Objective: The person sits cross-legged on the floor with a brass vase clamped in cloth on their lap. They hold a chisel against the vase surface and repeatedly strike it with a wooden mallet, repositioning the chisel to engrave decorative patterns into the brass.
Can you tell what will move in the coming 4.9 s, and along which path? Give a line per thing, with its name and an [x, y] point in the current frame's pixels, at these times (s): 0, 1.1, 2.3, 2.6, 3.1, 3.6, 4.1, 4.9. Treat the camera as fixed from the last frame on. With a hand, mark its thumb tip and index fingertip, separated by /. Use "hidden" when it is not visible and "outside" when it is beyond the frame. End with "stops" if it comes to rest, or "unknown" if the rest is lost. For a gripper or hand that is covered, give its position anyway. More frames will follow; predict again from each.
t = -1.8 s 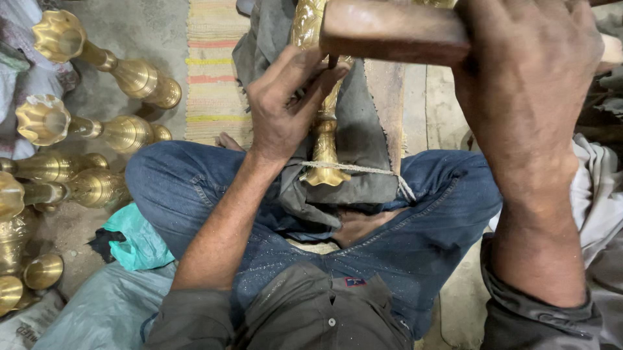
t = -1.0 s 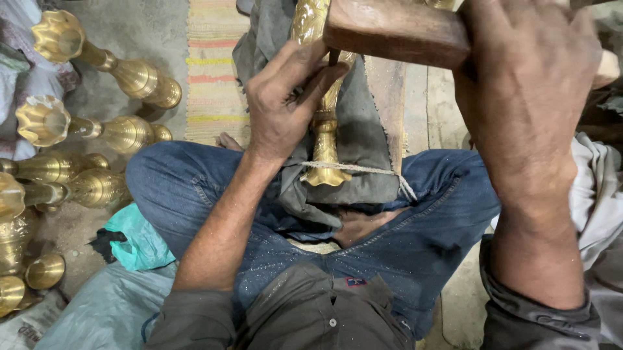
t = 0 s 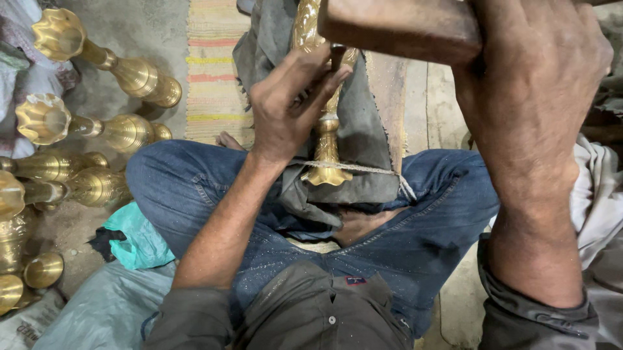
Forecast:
wooden mallet: [433, 29] [521, 21] [481, 32] [429, 41] [440, 33] [480, 34] [428, 45] [451, 28]
metal chisel: [336, 60] [345, 50] [349, 52] [347, 57] stops
left hand: [344, 78]/[334, 48] [348, 76]/[342, 40] [350, 77]/[347, 44] [351, 79]/[349, 49] [352, 78]/[349, 43] [353, 78]/[350, 41] [350, 77]/[349, 43] [355, 79]/[351, 46]
right hand: [486, 50]/[487, 31] [467, 36]/[497, 50] [451, 54]/[475, 19] [462, 55]/[474, 39] [462, 53]/[475, 45] [450, 58]/[481, 32] [457, 60]/[474, 39] [473, 61]/[482, 34]

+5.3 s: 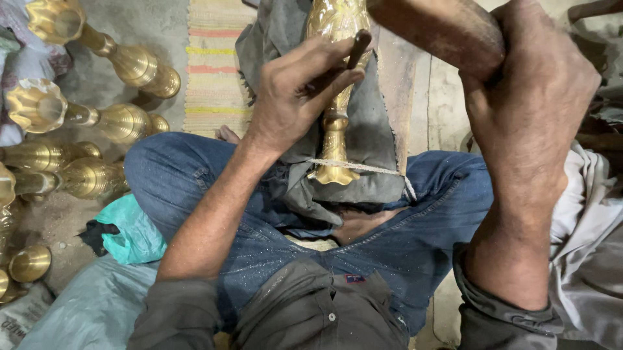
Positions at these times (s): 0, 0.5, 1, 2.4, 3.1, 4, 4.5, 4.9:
wooden mallet: [459, 34] [445, 43] [462, 39] [514, 44] [467, 51] [455, 63] [456, 64] [481, 49]
metal chisel: [354, 56] [357, 57] [369, 52] [373, 53] [373, 55] [368, 61] [378, 57] [364, 58]
left hand: [355, 82]/[354, 49] [363, 78]/[359, 50] [364, 77]/[368, 42] [370, 78]/[377, 34] [371, 80]/[381, 38] [369, 79]/[380, 41] [384, 76]/[392, 35] [365, 82]/[373, 46]
right hand: [484, 61]/[500, 51] [480, 61]/[495, 47] [479, 70]/[493, 49] [468, 71]/[496, 41] [477, 74]/[492, 63] [483, 86]/[502, 75] [476, 87]/[492, 81] [474, 84]/[496, 82]

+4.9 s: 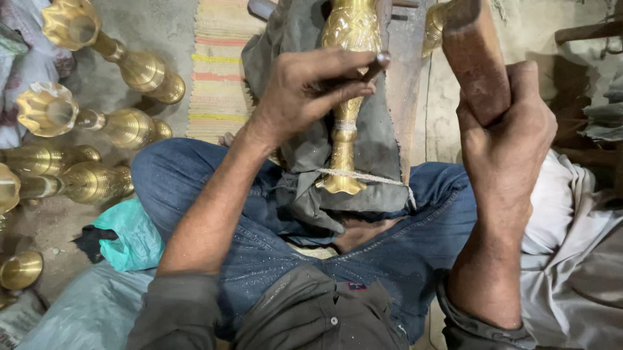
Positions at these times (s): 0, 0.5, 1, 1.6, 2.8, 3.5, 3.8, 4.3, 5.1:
wooden mallet: [480, 68] [492, 63] [476, 53] [434, 42] [451, 46] [440, 50] [410, 64] [439, 61] [444, 56]
metal chisel: [371, 73] [379, 77] [378, 59] [368, 64] [365, 64] [363, 66] [359, 69] [361, 70] [360, 75]
left hand: [371, 96]/[380, 62] [375, 97]/[383, 63] [378, 86]/[383, 48] [365, 82]/[371, 52] [359, 84]/[359, 59] [358, 86]/[359, 60] [350, 89]/[345, 70] [353, 88]/[355, 67] [359, 94]/[372, 60]
right hand: [472, 100]/[494, 99] [468, 86]/[487, 86] [446, 89]/[489, 68] [423, 64]/[444, 40] [406, 56]/[420, 56] [401, 56]/[420, 29] [403, 56]/[415, 51] [416, 59]/[438, 35] [411, 57]/[434, 42]

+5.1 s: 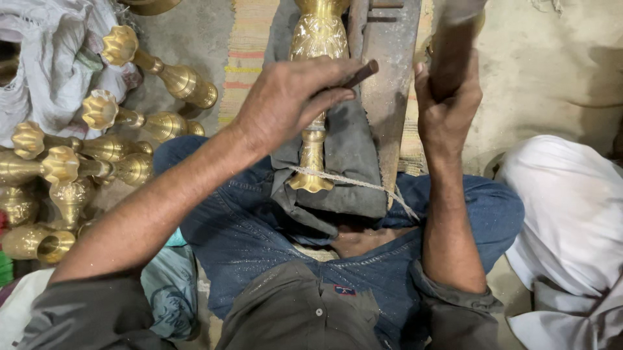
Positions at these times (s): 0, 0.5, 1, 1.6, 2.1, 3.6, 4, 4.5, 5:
wooden mallet: [452, 56] [457, 60] [463, 52] [445, 54] [501, 41] [508, 67] [528, 58] [498, 72] [474, 84]
metal chisel: [352, 79] [361, 80] [360, 72] [369, 72] [380, 73] [403, 68] [404, 69] [403, 70] [399, 74]
left hand: [352, 97]/[364, 64] [352, 99]/[360, 72] [354, 93]/[359, 67] [365, 94]/[372, 68] [379, 95]/[383, 69] [398, 92]/[402, 64] [400, 92]/[400, 67] [398, 95]/[403, 65] [396, 95]/[394, 71]
right hand: [415, 59]/[439, 42] [418, 55]/[442, 41] [414, 63]/[431, 58] [423, 71]/[440, 67] [445, 79]/[467, 76] [456, 96]/[483, 71] [463, 95]/[485, 89] [450, 106]/[470, 101] [462, 109]/[481, 102]

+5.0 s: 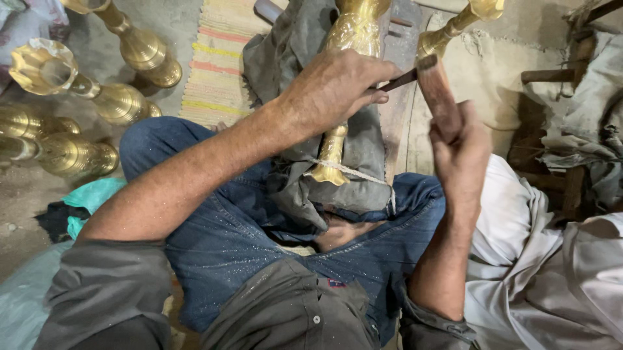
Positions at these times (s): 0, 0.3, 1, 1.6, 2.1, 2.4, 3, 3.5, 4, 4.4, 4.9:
wooden mallet: [441, 102] [485, 98] [492, 101] [420, 51] [405, 2] [406, 0] [412, 14] [415, 5] [432, 6] [435, 9] [415, 29]
metal chisel: [393, 84] [394, 86] [392, 88] [320, 57] [333, 68] [330, 68] [338, 64] [338, 61] [337, 63] [337, 65] [340, 71]
left hand: [388, 102]/[389, 80] [388, 105]/[397, 76] [386, 109]/[396, 79] [336, 73]/[330, 47] [347, 87]/[337, 75] [347, 86]/[333, 81] [350, 85]/[341, 63] [351, 85]/[343, 64] [348, 87]/[341, 66] [350, 88]/[340, 72] [353, 87]/[340, 81]
right hand: [429, 121]/[445, 118] [440, 112]/[456, 112] [446, 119]/[466, 114] [418, 74]/[437, 59] [449, 9]/outside [435, 9]/outside [445, 11]/outside [445, 15]/[459, 2] [440, 30]/[464, 12] [433, 30]/[455, 10] [446, 23]/[460, 15]

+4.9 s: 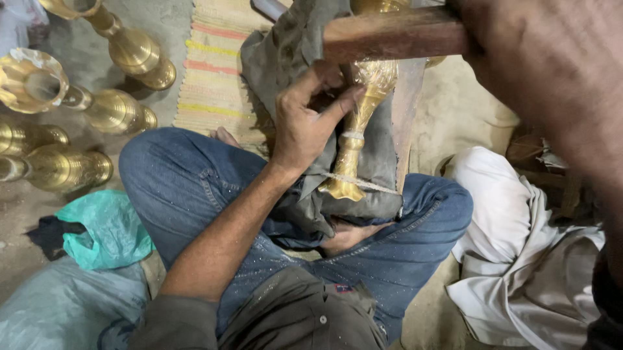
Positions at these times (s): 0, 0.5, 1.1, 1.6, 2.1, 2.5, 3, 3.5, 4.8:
wooden mallet: [428, 33] [427, 29] [430, 46] [437, 33] [457, 39] [464, 40] [362, 31] [398, 43] [441, 78]
metal chisel: [347, 74] [347, 73] [352, 85] [352, 81] [355, 85] [361, 102] [295, 73] [334, 70] [382, 66]
engraved brass vase: [366, 98] [366, 98] [366, 98] [366, 98] [366, 98] [366, 98] [356, 96] [355, 93] [342, 99]
left hand: [361, 91]/[347, 84] [361, 96]/[349, 81] [363, 102]/[352, 80] [365, 102]/[350, 89] [365, 106]/[353, 88] [367, 121]/[358, 103] [314, 80]/[305, 64] [348, 88]/[340, 63] [377, 88]/[384, 55]
right hand: [462, 28]/[477, 20] [452, 42]/[472, 25] [458, 50]/[478, 43] [467, 57]/[479, 31] [476, 64]/[490, 43] [465, 70]/[483, 44] [345, 88]/outside [350, 82]/outside [449, 109]/[470, 97]

